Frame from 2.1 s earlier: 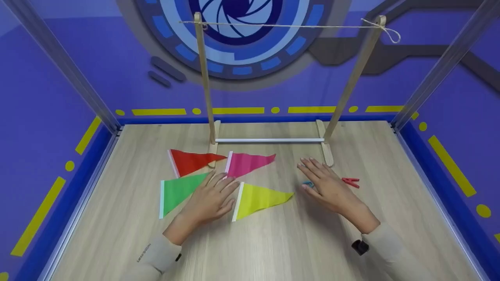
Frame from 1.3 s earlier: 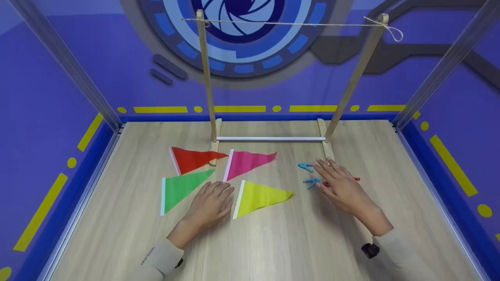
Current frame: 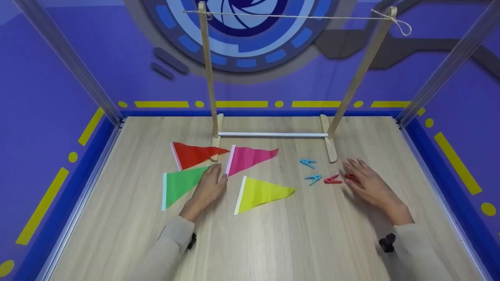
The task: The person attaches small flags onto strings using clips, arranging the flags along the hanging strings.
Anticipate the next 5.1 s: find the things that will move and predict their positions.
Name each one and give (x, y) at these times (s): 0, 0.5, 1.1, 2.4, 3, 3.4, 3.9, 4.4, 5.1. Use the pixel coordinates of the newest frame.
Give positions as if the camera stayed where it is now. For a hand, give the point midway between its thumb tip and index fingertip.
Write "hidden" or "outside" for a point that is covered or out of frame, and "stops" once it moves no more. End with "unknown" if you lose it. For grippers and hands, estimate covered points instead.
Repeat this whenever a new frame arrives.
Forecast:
pink triangular flag: (247, 158) (247, 158) (247, 158) (255, 169) (254, 166) (251, 161) (250, 166) stops
left hand: (227, 172) (231, 173) (228, 168) (234, 169) (235, 161) stops
right hand: (347, 176) (356, 179) (358, 180) stops

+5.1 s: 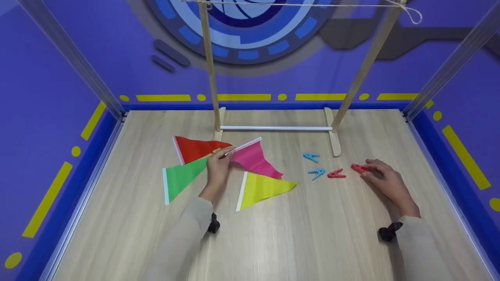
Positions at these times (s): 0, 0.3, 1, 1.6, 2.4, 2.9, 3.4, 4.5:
pink triangular flag: (255, 159) (253, 158) (258, 139) (275, 94) (284, 61) (293, 75) (305, 74) (335, 49)
red clip: (359, 169) (359, 166) (356, 151) (364, 130) (378, 87) (381, 68) (383, 45) (399, 6)
left hand: (236, 152) (237, 152) (241, 129) (261, 72) (265, 41) (272, 51) (286, 49) (315, 29)
right hand: (365, 172) (364, 170) (361, 157) (372, 135) (388, 96) (392, 76) (393, 52) (419, 5)

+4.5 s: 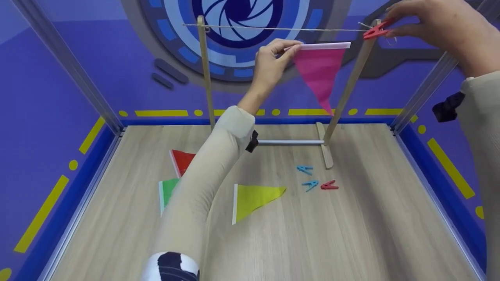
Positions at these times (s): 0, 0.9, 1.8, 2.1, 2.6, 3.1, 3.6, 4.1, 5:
pink triangular flag: (321, 68) (334, 67) (336, 55) (338, 56) (343, 58) stops
red clip: (376, 31) (371, 23) (356, 29) (350, 32) stops
left hand: (303, 50) (321, 44) (323, 34) (327, 36) (329, 38) (322, 45) (274, 111) (208, 165) (218, 189)
right hand: (393, 31) (382, 20) (365, 25) (358, 28) (355, 30) (345, 36) (335, 73) (328, 105) (307, 149)

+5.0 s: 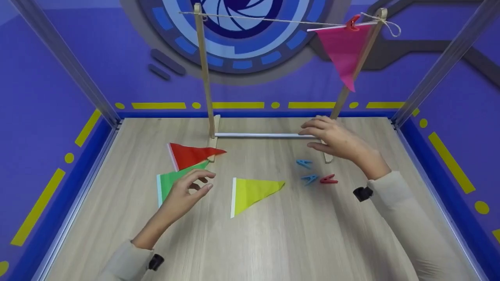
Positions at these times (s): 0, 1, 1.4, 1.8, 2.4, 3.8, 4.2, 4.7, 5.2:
yellow triangular flag: (252, 193) (252, 193) (252, 190) (251, 182) (248, 182) (252, 184) (250, 190) (250, 184) (250, 185)
left hand: (217, 183) (235, 187) (239, 190) (235, 182) (231, 186) (231, 178) (231, 179) (230, 176) (233, 175)
right hand: (307, 143) (323, 172) (335, 177) stops

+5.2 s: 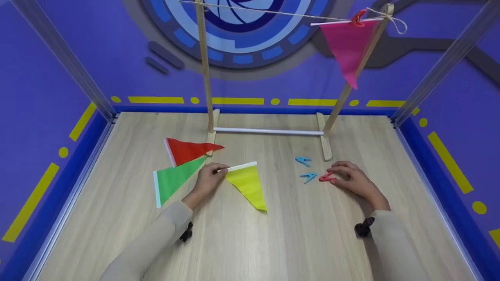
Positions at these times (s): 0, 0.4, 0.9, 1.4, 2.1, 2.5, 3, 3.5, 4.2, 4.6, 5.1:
yellow triangular flag: (249, 183) (249, 180) (249, 177) (254, 177) (254, 176) (258, 179) (259, 182) (254, 181) (255, 182) (253, 174) (241, 166)
left hand: (231, 172) (231, 169) (233, 165) (239, 166) (243, 165) (249, 166) (249, 166) (244, 164) (245, 166) (243, 161) (238, 152)

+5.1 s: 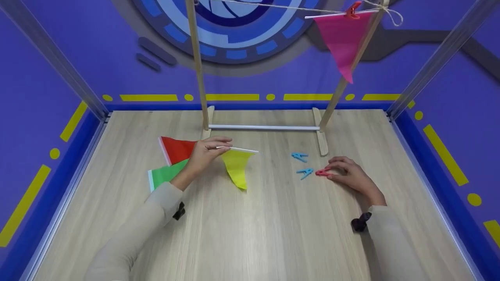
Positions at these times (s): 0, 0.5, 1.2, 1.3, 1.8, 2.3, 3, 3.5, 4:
yellow triangular flag: (237, 164) (233, 158) (233, 154) (234, 154) (229, 148) (230, 142) (247, 131) (260, 123) (275, 111)
red clip: (323, 173) (324, 171) (327, 165) (327, 164) (327, 156) (327, 149) (332, 136) (336, 129) (337, 111)
left hand: (233, 149) (230, 144) (230, 141) (230, 141) (223, 134) (224, 125) (238, 114) (249, 104) (263, 92)
right hand: (330, 175) (331, 173) (333, 167) (334, 167) (333, 159) (334, 151) (338, 139) (344, 133) (349, 116)

